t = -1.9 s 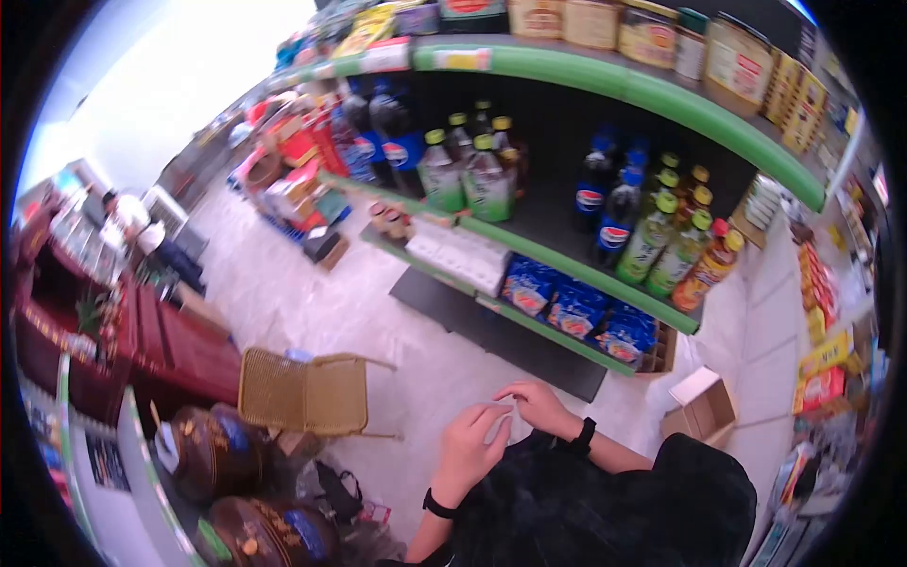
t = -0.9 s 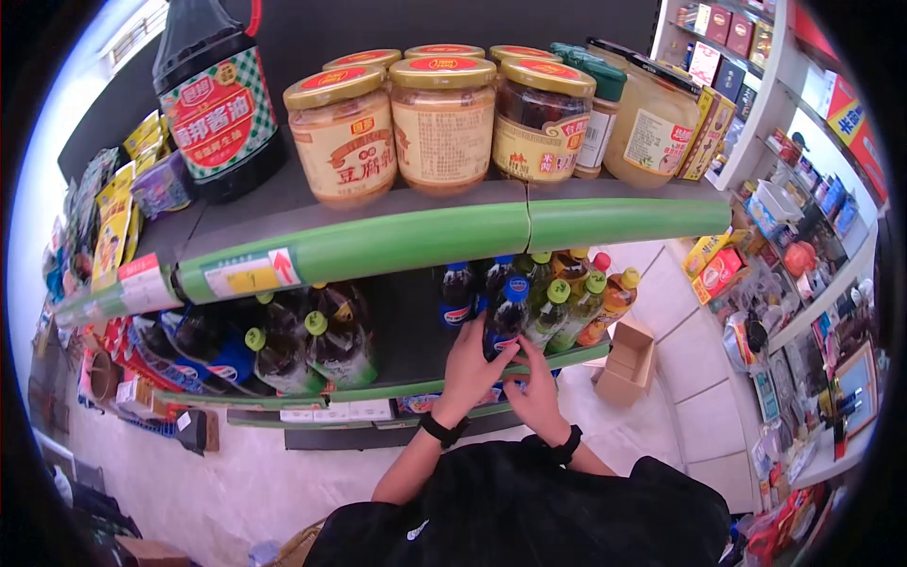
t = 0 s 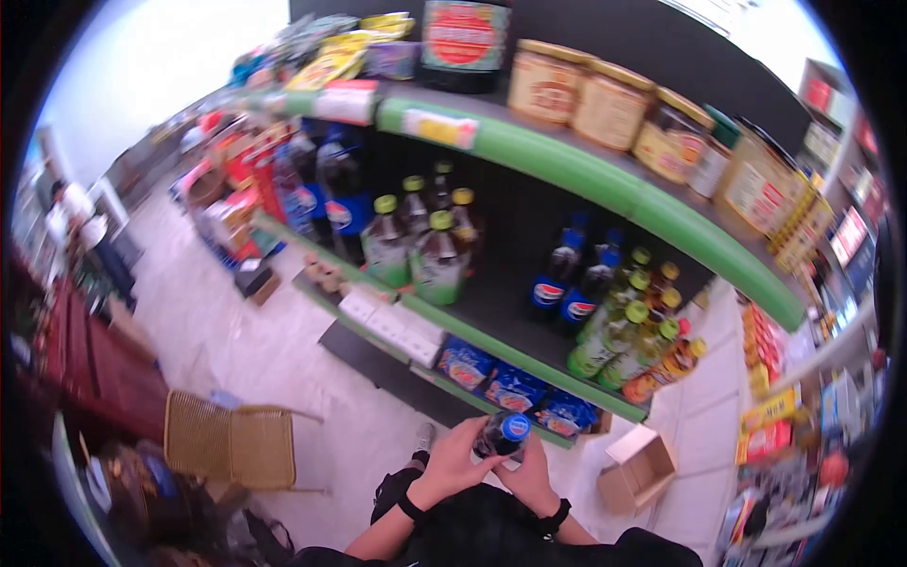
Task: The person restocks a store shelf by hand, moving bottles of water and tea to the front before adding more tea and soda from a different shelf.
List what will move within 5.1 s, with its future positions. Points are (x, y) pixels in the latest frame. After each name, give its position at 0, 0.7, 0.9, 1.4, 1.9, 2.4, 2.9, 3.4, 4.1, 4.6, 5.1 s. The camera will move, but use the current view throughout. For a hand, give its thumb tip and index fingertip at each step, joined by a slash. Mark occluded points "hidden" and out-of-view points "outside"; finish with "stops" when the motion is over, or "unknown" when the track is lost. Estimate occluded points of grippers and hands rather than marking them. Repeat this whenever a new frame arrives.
small Pepsi bottle with blue cap: (502, 435) (370, 535) outside hidden hidden hidden hidden hidden hidden hidden hidden
left hand: (505, 458)/(488, 418) (383, 554)/(348, 528) outside unknown
right hand: (488, 461)/(509, 426) (383, 551)/(365, 525) outside unknown

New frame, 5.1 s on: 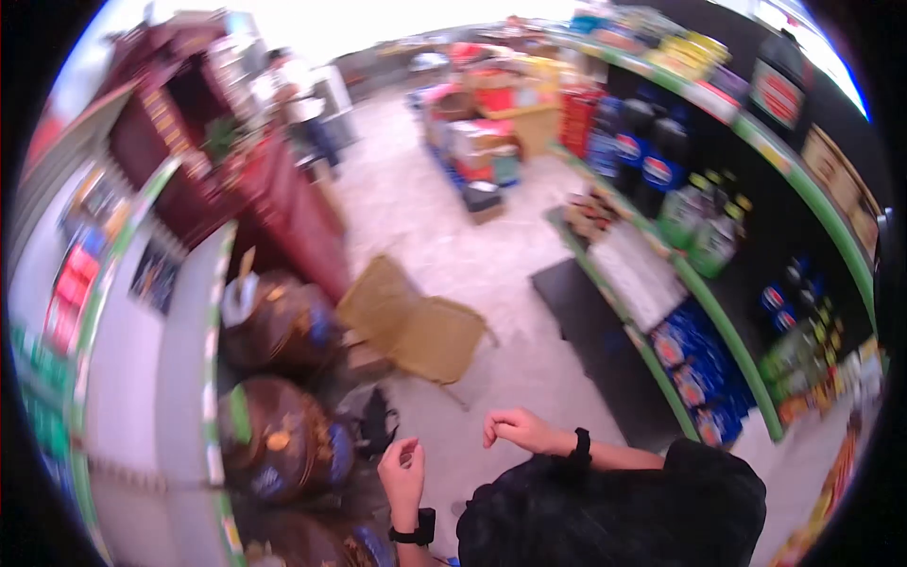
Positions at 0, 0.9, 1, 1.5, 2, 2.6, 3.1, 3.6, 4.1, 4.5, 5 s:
small Pepsi bottle with blue cap: (781, 289) (781, 289) (781, 289) (774, 290) (752, 285) (617, 331) (458, 436) (306, 548) (181, 561) (183, 560) outside
left hand: (421, 447)/(418, 441) (747, 311)/(756, 296) (756, 304)/(766, 284) (766, 299)/(777, 273) (750, 300)/(751, 274) (632, 340)/(620, 311) (469, 449)/(434, 427) outside/(269, 562) outside outside outside
right hand: (493, 429)/(492, 438) (763, 336)/(774, 325) (773, 323)/(788, 310) (776, 288)/(801, 279) (754, 313)/(776, 299) (615, 355)/(621, 326) (469, 456)/(453, 426) (316, 557)/(285, 545) outside outside outside

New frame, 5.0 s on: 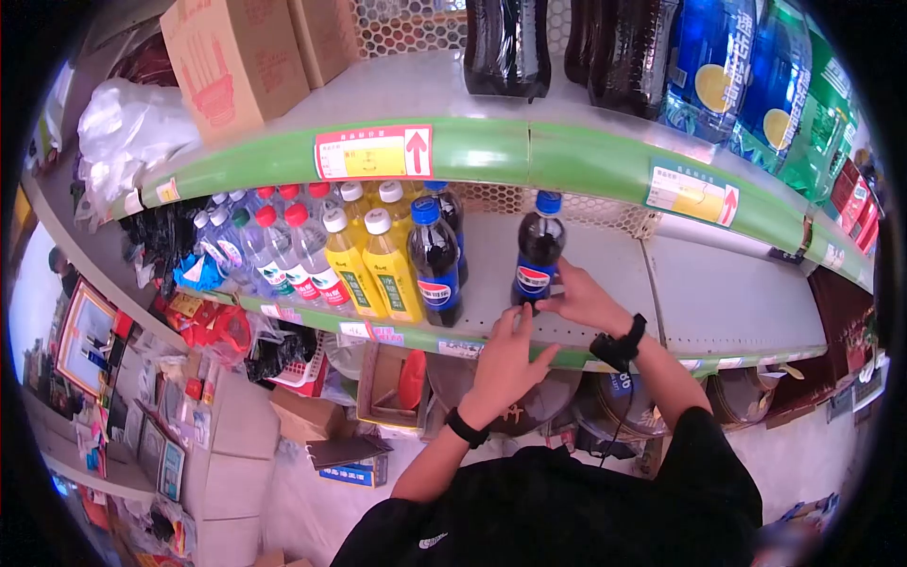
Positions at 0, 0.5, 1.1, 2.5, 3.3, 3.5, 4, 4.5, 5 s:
small Pepsi bottle with blue cap: (539, 252) (477, 222) (466, 221) hidden hidden hidden hidden hidden hidden
left hand: (553, 347)/(525, 305) (530, 300)/(501, 265) (522, 301)/(500, 262) outside unknown
right hand: (538, 307)/(537, 254) (483, 254)/(476, 206) (468, 249)/(455, 212) outside unknown

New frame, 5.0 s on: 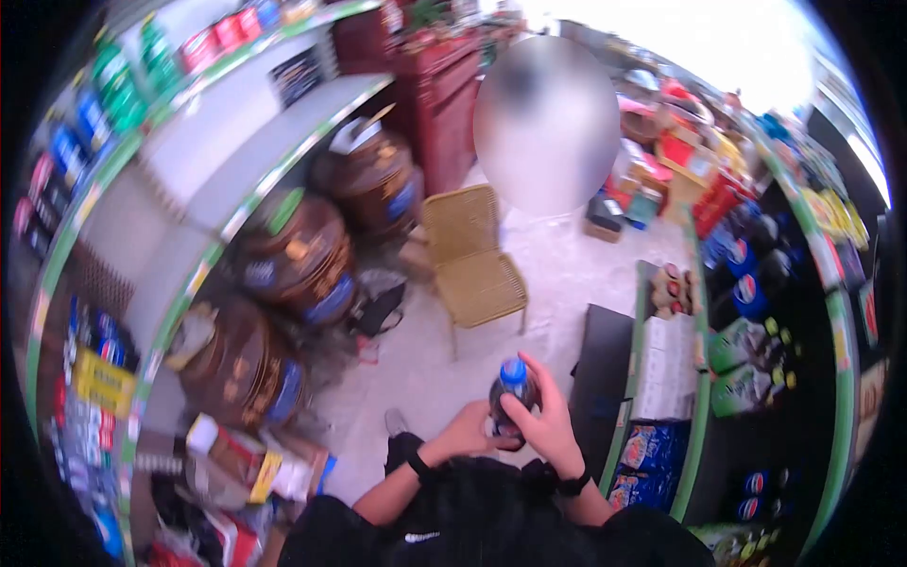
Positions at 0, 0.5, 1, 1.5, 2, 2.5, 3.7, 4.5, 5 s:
small Pepsi bottle with blue cap: (512, 401) (255, 370) (186, 365) (125, 305) (112, 318) (113, 321) hidden hidden hidden
left hand: (518, 440)/(517, 407) (272, 400)/(272, 375) (193, 384)/(168, 361) (143, 329)/(125, 330) (150, 336)/(124, 339) (175, 364)/(164, 357) (535, 447)/(567, 453) (769, 479)/(783, 474) (764, 488)/(778, 477)
right hand: (500, 401)/(521, 354) (263, 395)/(266, 362) (194, 380)/(175, 354) (127, 324)/(118, 299) (116, 330)/(111, 314) (159, 311)/(152, 300) (633, 445)/(630, 425) (721, 496)/(738, 491) (729, 480)/(747, 483)

